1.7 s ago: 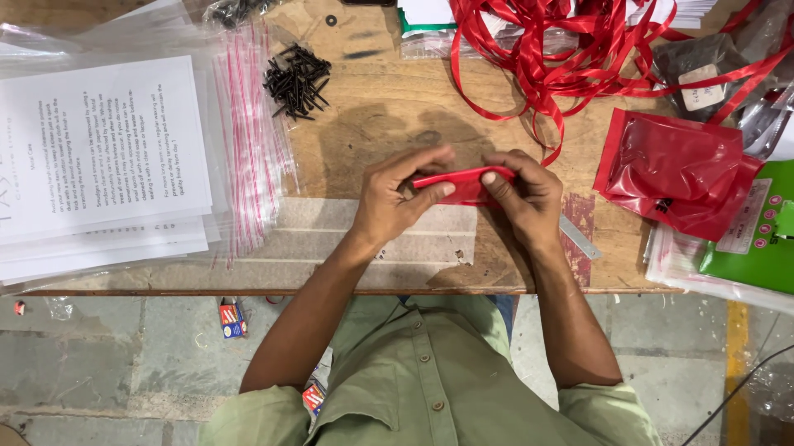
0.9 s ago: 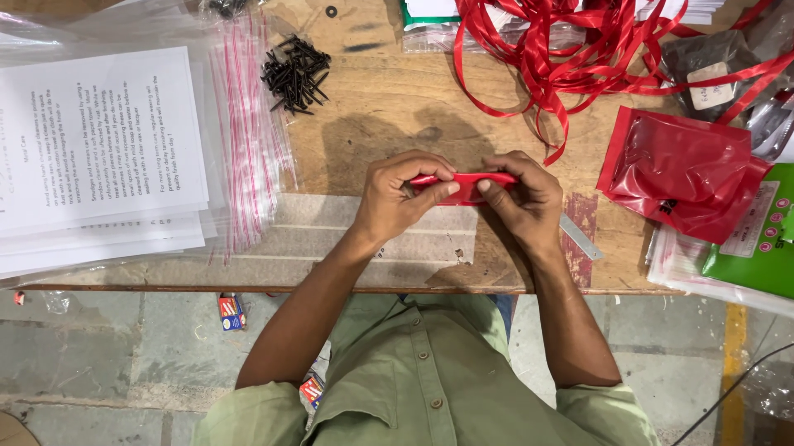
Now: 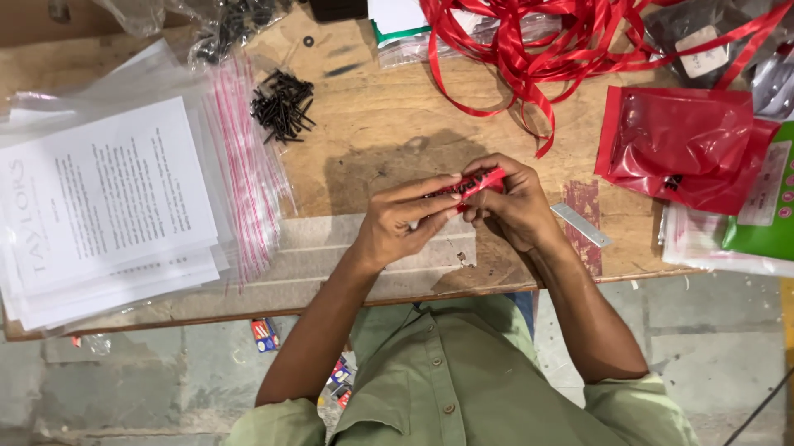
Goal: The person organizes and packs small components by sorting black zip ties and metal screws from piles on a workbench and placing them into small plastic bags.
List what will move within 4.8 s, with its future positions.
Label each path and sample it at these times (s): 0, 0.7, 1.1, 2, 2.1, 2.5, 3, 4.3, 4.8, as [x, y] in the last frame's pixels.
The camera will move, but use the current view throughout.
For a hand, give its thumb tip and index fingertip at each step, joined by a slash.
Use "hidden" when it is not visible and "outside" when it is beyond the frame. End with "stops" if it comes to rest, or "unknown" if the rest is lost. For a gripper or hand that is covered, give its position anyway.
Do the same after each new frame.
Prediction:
left hand: [449, 212]/[456, 197] [455, 203]/[450, 171] [434, 184]/[436, 166] [426, 185]/[419, 183] [431, 188]/[421, 181] [432, 199]/[422, 155] [423, 185]/[428, 167] [433, 194]/[431, 181] [434, 205]/[437, 183]
right hand: [470, 192]/[469, 172] [475, 192]/[487, 178] [476, 187]/[471, 169] [467, 199]/[471, 180] [463, 203]/[469, 161] [466, 202]/[471, 175] [464, 203]/[468, 179] [462, 210]/[464, 189] [468, 207]/[468, 183]

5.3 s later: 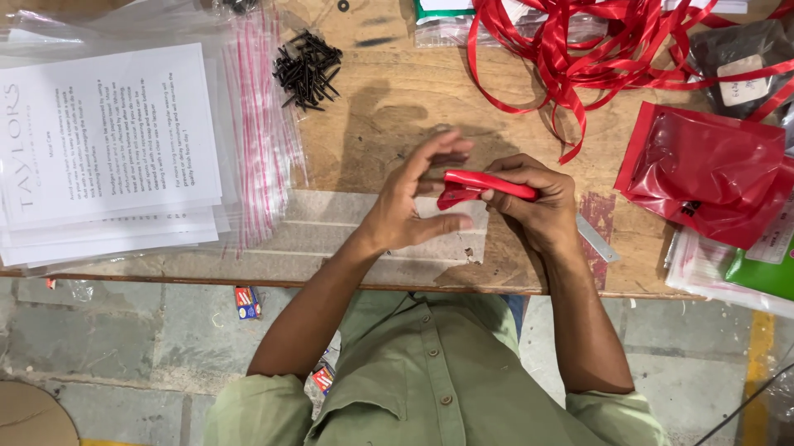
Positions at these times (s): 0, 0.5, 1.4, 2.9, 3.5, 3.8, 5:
red plastic hardware pouch: [481, 186] [475, 194] [470, 196] [470, 191] [472, 190] [468, 193] [439, 211]
left hand: [472, 216]/[460, 142] [464, 205]/[466, 185] [464, 208]/[466, 182] [455, 198]/[458, 184] [453, 200]/[459, 183] [452, 201]/[456, 187] [430, 220]/[430, 203]
right hand: [485, 198]/[488, 180] [479, 208]/[476, 186] [482, 190]/[476, 184] [482, 198]/[477, 180] [484, 197]/[487, 184] [483, 201]/[482, 186] [456, 207]/[454, 197]

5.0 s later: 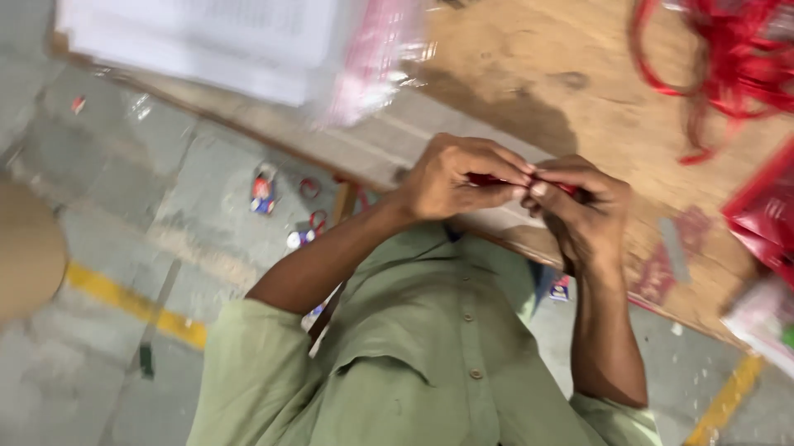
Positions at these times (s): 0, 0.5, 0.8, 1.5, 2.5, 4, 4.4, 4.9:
red plastic hardware pouch: [526, 183] [375, 188] [291, 212] [468, 250] [497, 216] [492, 183] [510, 184] [564, 166]
length of red satin ribbon: hidden hidden [280, 172] [360, 184] [412, 163] [411, 157] [418, 154] [454, 129]
left hand: [516, 189]/[526, 171] [360, 197]/[358, 178] [279, 214]/[275, 196] [423, 238]/[456, 194] [478, 205]/[490, 197] [482, 177]/[452, 190] [489, 176]/[483, 173] [540, 153]/[557, 138]
right hand: [542, 187]/[544, 175] [416, 228]/[414, 189] [364, 230]/[354, 201] [491, 229]/[493, 221] [527, 187]/[511, 159] [503, 226]/[492, 203] [499, 225]/[490, 209] [514, 197]/[526, 168]

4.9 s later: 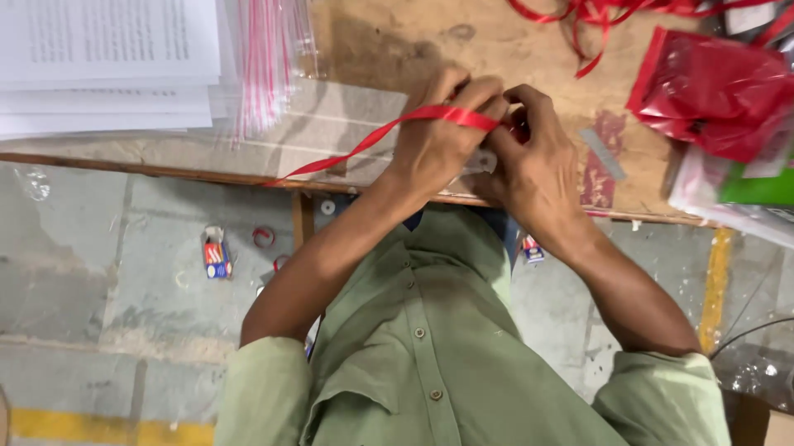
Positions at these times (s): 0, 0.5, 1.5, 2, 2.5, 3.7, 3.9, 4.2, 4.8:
red plastic hardware pouch: [516, 126] [482, 112] [490, 130] [471, 140] [467, 130] [466, 142] [472, 147] [488, 131] [493, 117]
length of red satin ribbon: [397, 121] [385, 152] [372, 205] [364, 220] [367, 209] [326, 215] [323, 213] [380, 195] [386, 170]
left hand: [490, 121]/[500, 101] [465, 133]/[468, 127] [481, 144]/[480, 130] [475, 148]/[474, 146] [483, 150]/[476, 139] [468, 148]/[471, 145] [475, 154]/[474, 146] [477, 145]/[484, 125] [481, 133]/[492, 116]
right hand: [480, 170]/[483, 139] [486, 142]/[485, 121] [489, 165]/[491, 143] [501, 150]/[492, 131] [500, 139]/[488, 116] [479, 138]/[475, 115] [491, 136]/[482, 121] [503, 128]/[485, 115] [490, 113]/[486, 75]

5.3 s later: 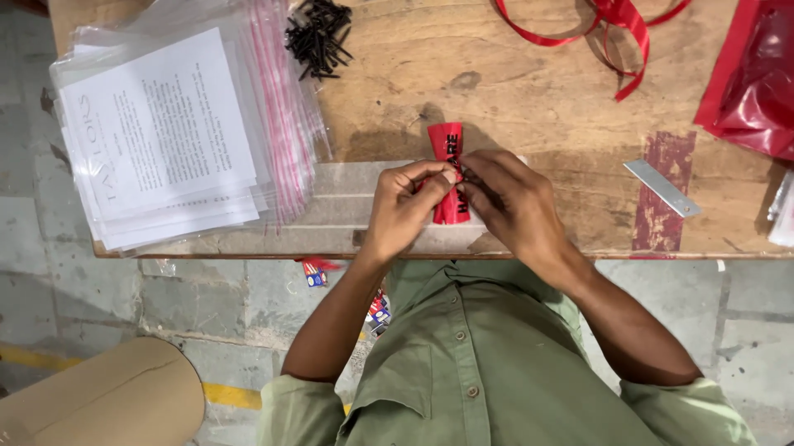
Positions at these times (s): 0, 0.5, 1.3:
length of red satin ribbon: [325, 265] [320, 276] [329, 282]
right hand: [467, 190]/[464, 159] [481, 177]/[479, 167] [490, 156]/[484, 157]

